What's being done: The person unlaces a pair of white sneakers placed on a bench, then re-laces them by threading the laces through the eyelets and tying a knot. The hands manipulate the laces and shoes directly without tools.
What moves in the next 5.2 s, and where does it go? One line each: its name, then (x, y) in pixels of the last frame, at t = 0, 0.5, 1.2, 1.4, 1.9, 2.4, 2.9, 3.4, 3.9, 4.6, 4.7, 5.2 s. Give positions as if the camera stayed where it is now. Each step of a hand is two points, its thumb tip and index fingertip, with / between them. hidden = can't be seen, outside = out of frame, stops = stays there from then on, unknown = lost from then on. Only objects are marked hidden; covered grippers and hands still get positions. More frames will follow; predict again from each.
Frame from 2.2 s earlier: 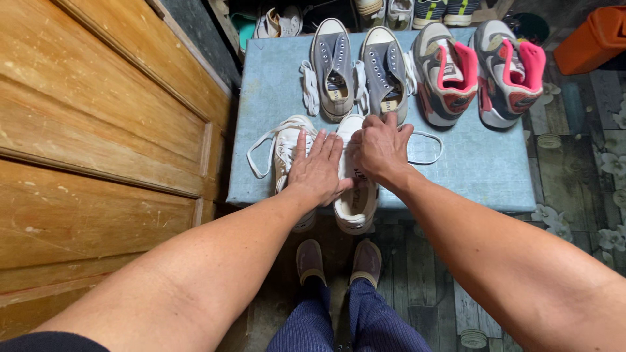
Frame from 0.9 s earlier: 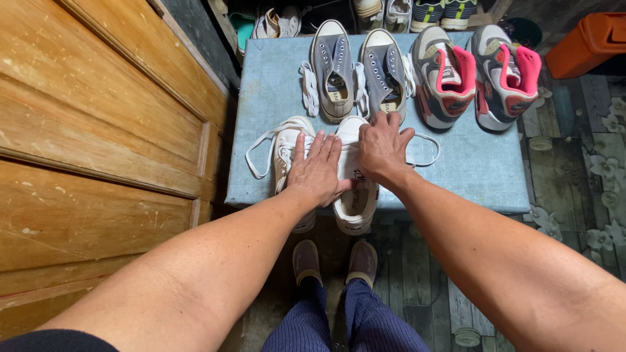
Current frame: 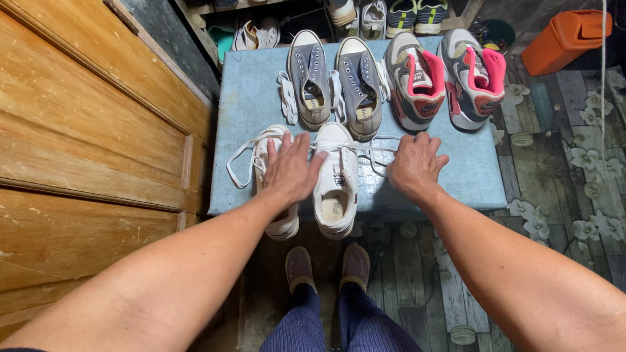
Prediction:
white shoelace: (370, 150) (371, 156) (389, 160) (389, 160) (393, 159) (392, 157) (379, 157) (373, 156) (345, 147) (372, 156) (371, 156) (366, 155)
left hand: (327, 155)/(306, 131) (319, 147)/(321, 139) (330, 150)/(329, 146) (326, 146)/(331, 146) (319, 140)/(319, 139) (339, 146)/(340, 140) (331, 145)/(333, 142) (316, 149)/(318, 139) (295, 142)/(293, 135) (328, 149)/(326, 143) (330, 146)/(330, 141) (308, 148)/(307, 139)
right hand: (399, 164)/(404, 151) (401, 162)/(416, 154) (341, 160)/(351, 158) (347, 158)/(352, 159) (356, 157)/(359, 159) (354, 157)/(357, 158) (344, 162)/(350, 143) (343, 171)/(345, 151) (348, 169)/(349, 151) stops

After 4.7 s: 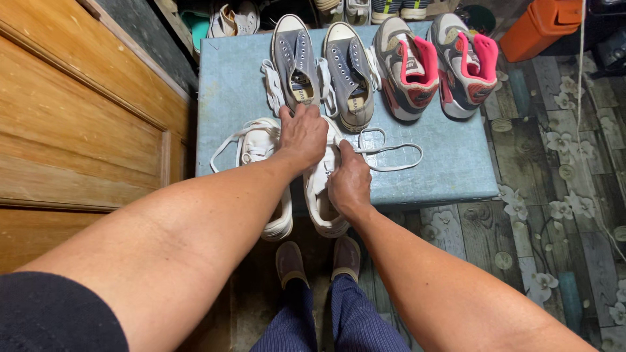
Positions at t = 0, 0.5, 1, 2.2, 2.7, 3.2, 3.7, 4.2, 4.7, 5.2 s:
white shoelace: (366, 151) (361, 150) (365, 151) (339, 142) (351, 139) (320, 141) (331, 146) (319, 141) stops
left hand: (322, 142)/(321, 135) (299, 144)/(298, 135) (318, 139)/(316, 133) (291, 140)/(289, 129) (303, 146)/(304, 138) (258, 145)/(253, 138) (316, 150)/(316, 143) (269, 143)/(273, 137) (317, 146)/(316, 136) (293, 140)/(294, 133)

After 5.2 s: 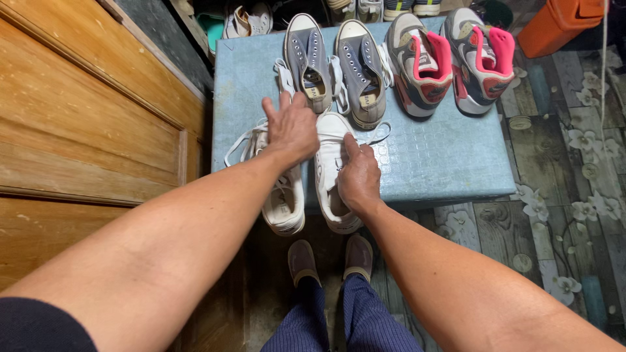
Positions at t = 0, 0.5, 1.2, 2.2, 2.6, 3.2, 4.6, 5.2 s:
white shoelace: (335, 138) (332, 139) (323, 135) (333, 138) (310, 137) (285, 122) (309, 132) (287, 128)
left hand: (305, 137)/(306, 129) (313, 139)/(317, 131) (300, 140)/(300, 132) (319, 143)/(317, 131) (287, 124)/(287, 122) (344, 146)/(341, 135) (316, 142)/(301, 127) (326, 175)/(318, 143)
right hand: (351, 166)/(348, 134) (350, 167)/(347, 136) (350, 166)/(347, 135) (349, 166)/(347, 136) (351, 161)/(348, 133) (357, 154)/(361, 130) (355, 160)/(359, 151) (328, 141)/(326, 135)

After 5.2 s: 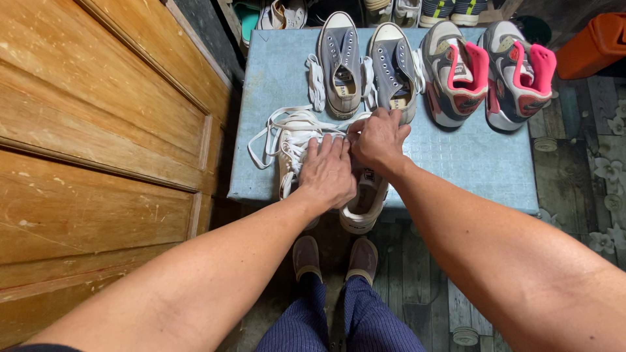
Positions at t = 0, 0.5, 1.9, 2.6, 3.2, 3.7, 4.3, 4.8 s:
white shoelace: (313, 124) (336, 127) (345, 128) (334, 126) (334, 125) (355, 134) (333, 124) (334, 125)
left hand: (347, 174)/(342, 142) (345, 172)/(336, 159) (356, 169)/(345, 139) (358, 171)/(347, 134) stops
right hand: (352, 141)/(351, 135) (377, 134)/(378, 139) (413, 119)/(416, 117) (372, 150)/(368, 147) (366, 143)/(371, 144) (424, 158)/(421, 148) (375, 152)/(373, 148) (373, 145)/(380, 141)

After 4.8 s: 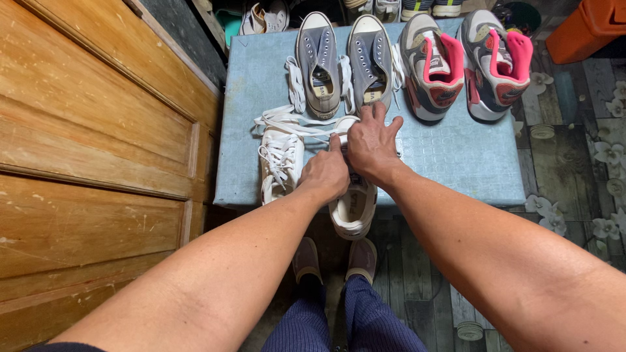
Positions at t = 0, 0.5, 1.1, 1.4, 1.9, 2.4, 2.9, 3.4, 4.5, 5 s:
white shoelace: (309, 125) (337, 129) (319, 129) (345, 133) (326, 129) (362, 135) (405, 153) (369, 135) (372, 139) (405, 155)
right hand: (350, 143)/(357, 139) (400, 151)/(400, 145) (348, 150)/(351, 147) (385, 146)/(381, 142) (347, 152)/(347, 147) (412, 147)/(406, 142) (350, 149)/(350, 146) (403, 151)/(397, 146) (400, 145)/(404, 141) (347, 149)/(349, 145)

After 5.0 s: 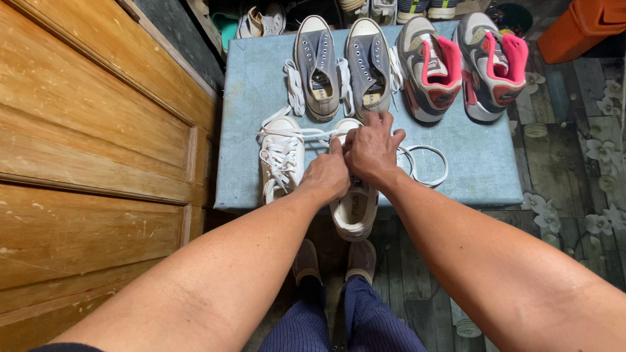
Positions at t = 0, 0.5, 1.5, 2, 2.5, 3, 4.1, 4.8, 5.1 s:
white shoelace: (406, 156) (365, 139) (362, 135) (379, 137) (369, 127) (381, 180) (362, 183) (312, 102) (302, 122)
left hand: (341, 179)/(331, 137) (338, 174)/(333, 136) (339, 171)/(328, 153) (339, 140)/(339, 135) (352, 135)/(346, 133) (350, 124)/(345, 121) (308, 113)/(300, 130) (256, 110)/(259, 120) (257, 118)/(258, 130)
right hand: (349, 151)/(350, 147) (381, 152)/(380, 149) (367, 141)/(374, 143) (384, 152)/(391, 149) (382, 128)/(386, 125) (359, 138)/(364, 108) (314, 129)/(317, 114) (359, 97)/(361, 88) (339, 132)/(359, 84)

